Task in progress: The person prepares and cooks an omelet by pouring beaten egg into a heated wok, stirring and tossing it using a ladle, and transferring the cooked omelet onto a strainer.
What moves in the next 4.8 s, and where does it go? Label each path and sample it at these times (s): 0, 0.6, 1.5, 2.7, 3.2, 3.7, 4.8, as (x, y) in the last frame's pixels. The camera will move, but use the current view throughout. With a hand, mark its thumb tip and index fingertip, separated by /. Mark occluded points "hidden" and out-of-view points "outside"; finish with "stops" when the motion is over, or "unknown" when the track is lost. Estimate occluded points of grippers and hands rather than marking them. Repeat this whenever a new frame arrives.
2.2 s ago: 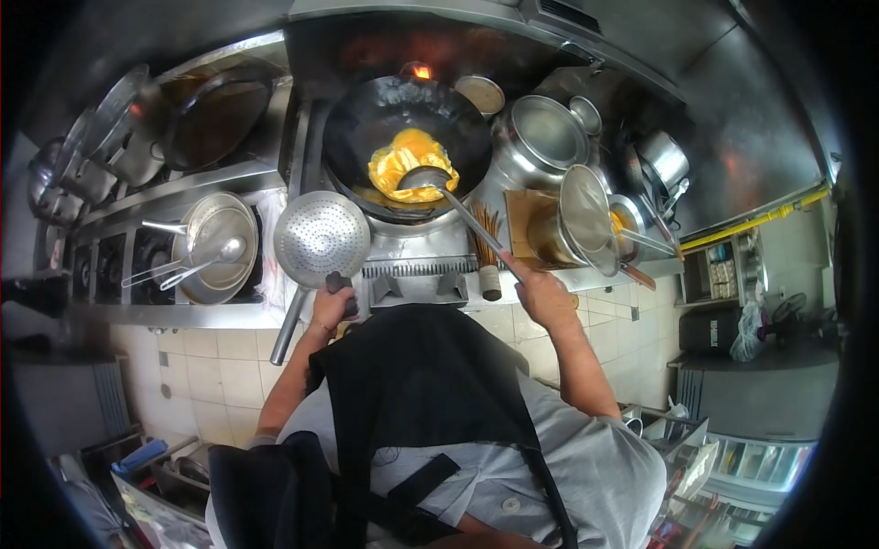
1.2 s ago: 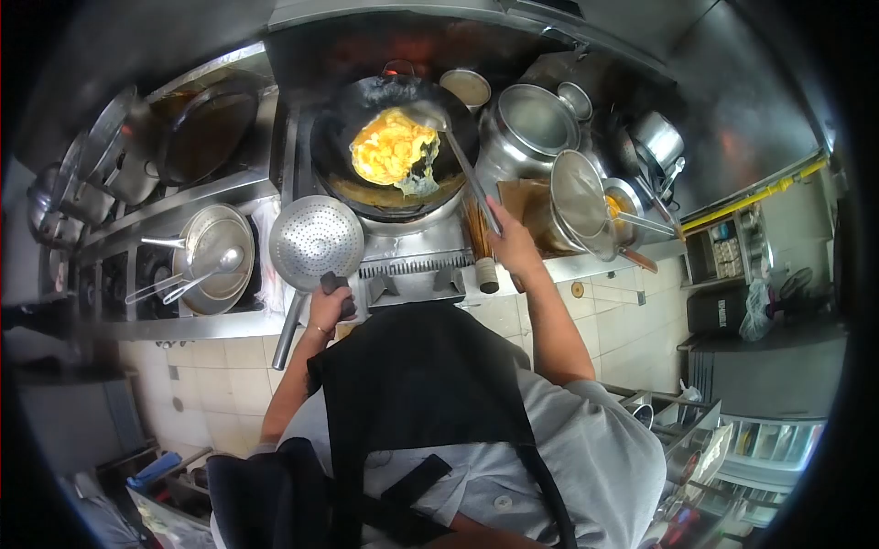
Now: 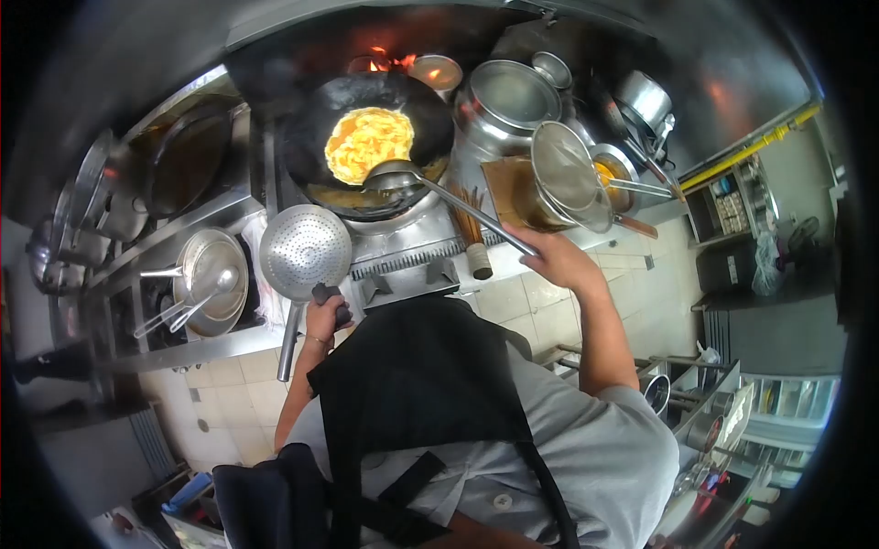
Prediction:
black wok: (368, 145) (368, 145) (368, 146) (332, 195) (355, 176) (362, 159) (357, 158)
long-handled steel ladle: (457, 206) (507, 199) (501, 220) (501, 220) (501, 220) (501, 220) (515, 212)
yellow omelet: (368, 144) (370, 145) (370, 145) (342, 190) (340, 167) (346, 167) (357, 168)
dark pot-holder cloth: (332, 303) (347, 307) (371, 217) (300, 290) (334, 271) (355, 242) (340, 241)
left hand: (341, 296)/(340, 294) (354, 298)/(353, 297) (364, 188)/(375, 194) (300, 276)/(304, 281) (332, 257)/(334, 264) (355, 229)/(362, 234) (340, 227)/(345, 234)
right hand: (524, 256)/(505, 220) (515, 267)/(523, 240) (541, 322)/(547, 302) (507, 396)/(513, 378) (520, 369)/(524, 350) (579, 348)/(571, 332) (499, 300)/(502, 305)

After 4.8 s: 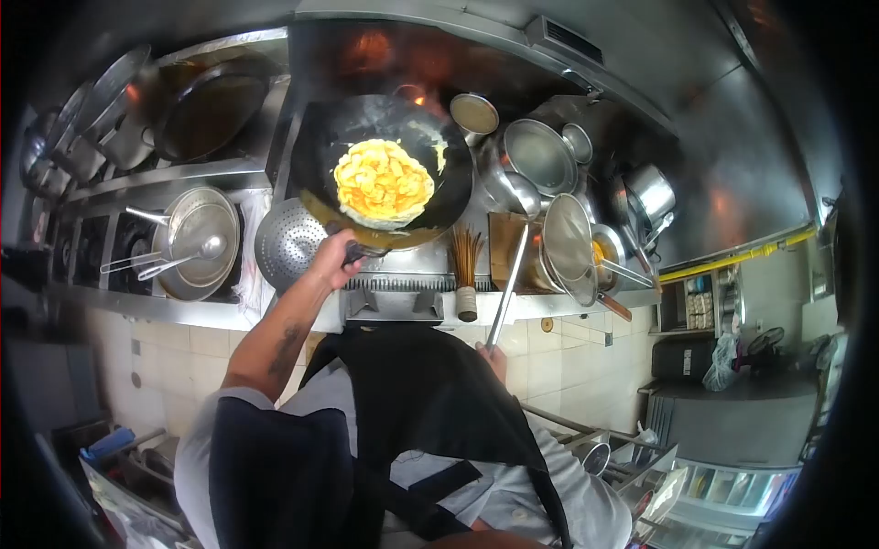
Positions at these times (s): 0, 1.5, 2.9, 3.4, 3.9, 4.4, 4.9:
long-handled steel ladle: (515, 268) (274, 117) (460, 157) (433, 167) (425, 222) (439, 179) (464, 173)
yellow omelet: (383, 183) (395, 164) (395, 164) (395, 164) (384, 172) (384, 174) (387, 185)
dark pot-holder cloth: (352, 248) (249, 314) (301, 300) (308, 293) (332, 276) (378, 238) (385, 234)
left hand: (356, 236)/(359, 243) (238, 294)/(259, 306) (298, 275)/(314, 291) (306, 269)/(319, 283) (330, 249)/(343, 266) (373, 207)/(382, 219) (390, 216)/(393, 219)
right hand: (479, 344)/(479, 349) (279, 151)/(281, 123) (459, 211)/(468, 176) (454, 214)/(455, 181) (442, 275)/(442, 242) (448, 221)/(452, 189) (490, 238)/(479, 200)

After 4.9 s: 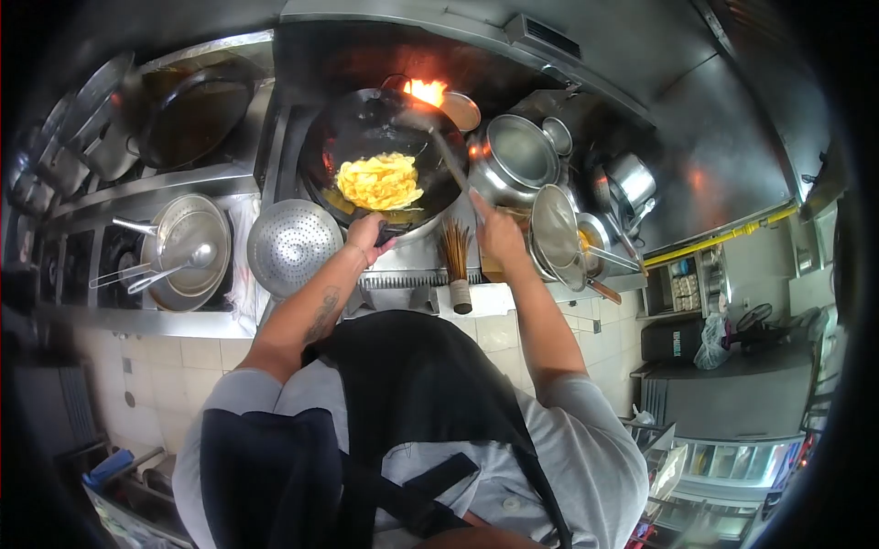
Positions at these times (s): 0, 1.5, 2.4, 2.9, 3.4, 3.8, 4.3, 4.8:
black wok: (385, 163) (383, 161) (356, 188) (361, 196) (378, 190) (363, 168) (346, 173) (384, 162)
long-handled steel ladle: (453, 167) (431, 213) (513, 268) (510, 274) (510, 278) (508, 277) (509, 261) (462, 151)
yellow omelet: (379, 183) (380, 162) (382, 190) (389, 182) (381, 171) (348, 182) (351, 188) (380, 167)
dark pot-holder cloth: (379, 231) (376, 229) (315, 271) (321, 279) (338, 275) (326, 244) (315, 255) (370, 229)
left hand: (384, 212)/(386, 215) (377, 215)/(380, 218) (320, 255)/(325, 258) (324, 263)/(328, 268) (338, 260)/(340, 265) (329, 231)/(331, 239) (319, 240)/(322, 247) (371, 212)/(373, 219)
right hand: (483, 228)/(471, 192) (457, 291)/(458, 252) (504, 336)/(519, 312) (500, 339)/(515, 312) (498, 339)/(514, 313) (495, 338)/(512, 313) (499, 322)/(516, 296) (491, 201)/(481, 170)

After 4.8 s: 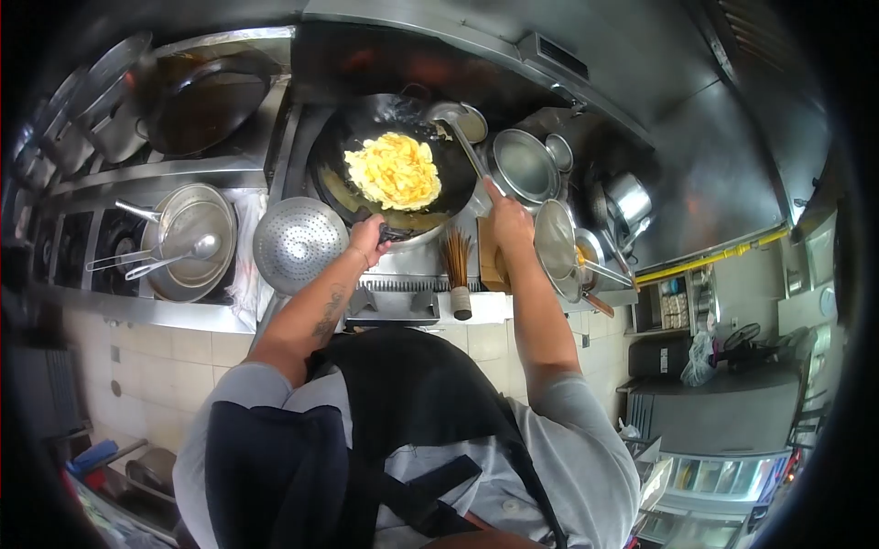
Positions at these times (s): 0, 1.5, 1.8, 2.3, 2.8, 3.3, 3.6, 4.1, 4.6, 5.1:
black wok: (393, 167) (392, 167) (385, 196) (370, 161) (346, 177) (392, 197) (403, 172) (396, 166) stops
long-handled steel ladle: (475, 162) (475, 213) (511, 228) (549, 203) (436, 195) (505, 241) (502, 235) (437, 184) (417, 185) (458, 205)
yellow omelet: (394, 172) (395, 170) (396, 184) (405, 85) (365, 193) (402, 208) (410, 177) (399, 167) stops
dark pot-holder cloth: (380, 232) (383, 232) (362, 273) (352, 273) (342, 278) (381, 281) (392, 245) (383, 242) (303, 301) (299, 291)
left hand: (383, 216)/(384, 222) (388, 215)/(391, 219) (367, 249)/(371, 255) (352, 234)/(358, 239) (345, 255)/(358, 261) (381, 264)/(384, 274) (392, 232)/(392, 239) (387, 218)/(391, 233) (304, 275)/(312, 287) (296, 268)/(308, 278)
right hand: (500, 212)/(492, 181) (483, 274)/(492, 242) (508, 300)/(521, 269) (536, 293)/(553, 259) (461, 278)/(468, 241) (504, 309)/(506, 293) (502, 296)/(506, 272) (440, 218)/(445, 195) (428, 220)/(428, 200) (466, 243)/(471, 218)

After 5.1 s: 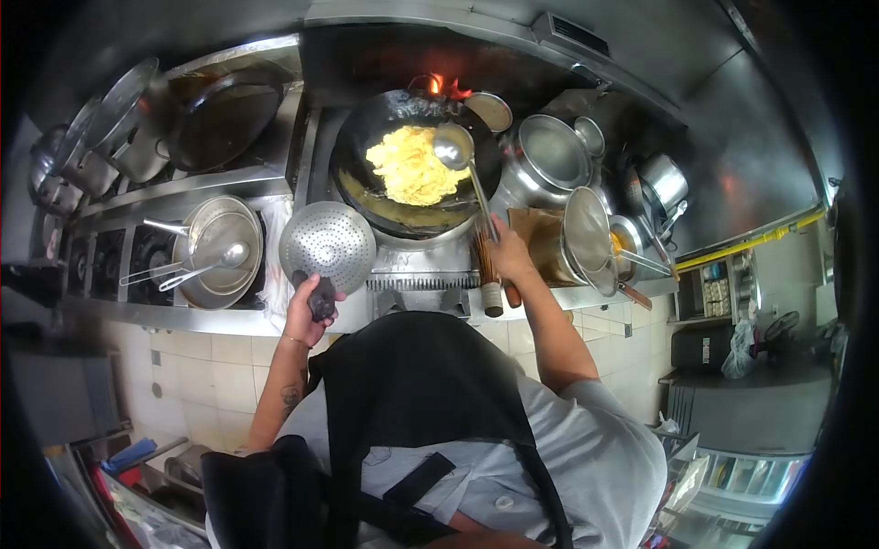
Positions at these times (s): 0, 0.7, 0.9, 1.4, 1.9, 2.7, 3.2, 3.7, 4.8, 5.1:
black wok: (416, 162) (416, 162) (416, 162) (416, 162) (416, 162) (416, 162) (418, 162) (411, 175) (402, 185) (372, 201)
long-handled steel ladle: (481, 199) (461, 194) (480, 195) (464, 197) (486, 176) (491, 191) (524, 261) (520, 269) stops
yellow omelet: (415, 166) (418, 168) (420, 166) (425, 167) (425, 167) (425, 167) (425, 167) (426, 169) (376, 174) (406, 196)
dark pot-holder cloth: (319, 296) (330, 297) (332, 301) (354, 284) (378, 275) (390, 249) (415, 233) (399, 260) (371, 264) (328, 291)
left hand: (315, 275)/(327, 283) (332, 277)/(341, 285) (330, 280)/(340, 287) (357, 265)/(364, 272) (384, 255)/(388, 265) (386, 221)/(397, 233) (419, 209)/(420, 221) (395, 241)/(397, 244) (370, 252)/(372, 257) (331, 272)/(335, 277)
right hand: (490, 239)/(493, 212) (473, 246)/(474, 216) (491, 245)/(495, 214) (482, 251)/(484, 227) (494, 226)/(500, 194) (504, 237)/(508, 201) (521, 306)/(530, 279) (545, 339)/(551, 324) (538, 376)/(543, 363) (536, 372)/(542, 360)

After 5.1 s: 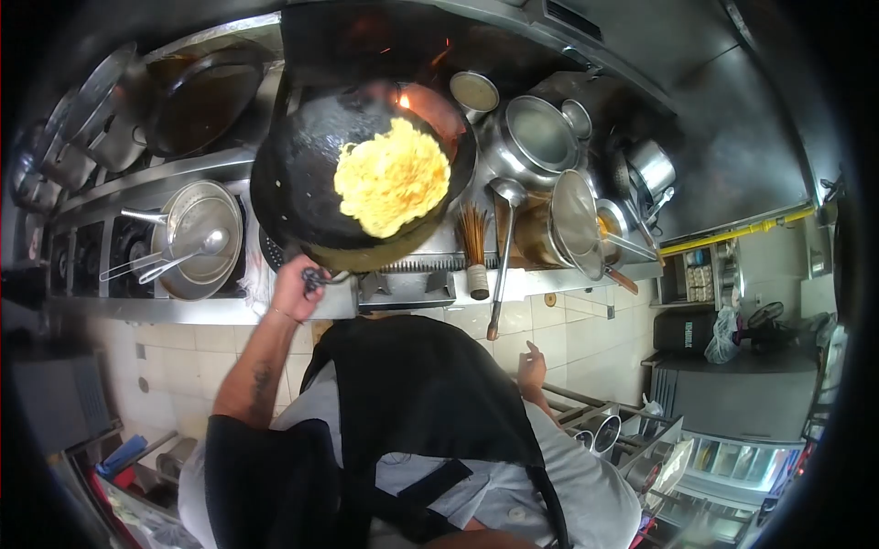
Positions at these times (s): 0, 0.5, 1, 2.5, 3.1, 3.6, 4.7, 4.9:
black wok: (354, 183) (371, 192) (372, 165) (381, 177) (383, 163) (309, 187) (410, 153) (404, 147)
long-handled steel ladle: (505, 251) (505, 251) (505, 251) (505, 251) (505, 251) (505, 251) (524, 249) (521, 222)
yellow omelet: (391, 177) (375, 172) (343, 154) (402, 172) (397, 167) (330, 81) (416, 155) (406, 147)
dark pot-holder cloth: (310, 277) (333, 288) (347, 258) (339, 270) (351, 247) (290, 322) (388, 232) (401, 217)
left hand: (313, 258)/(318, 263) (334, 270)/(336, 277) (342, 242)/(346, 248) (345, 252)/(348, 258) (352, 226)/(358, 234) (279, 280)/(285, 269) (387, 216)/(391, 222) (398, 201)/(402, 207)
right hand: (522, 356)/(528, 343) (523, 361)/(533, 347) (519, 356)/(530, 340) (515, 354)/(527, 339) (500, 365)/(509, 355) (520, 340)/(527, 324) (497, 313)/(499, 324) (504, 299)/(512, 286)

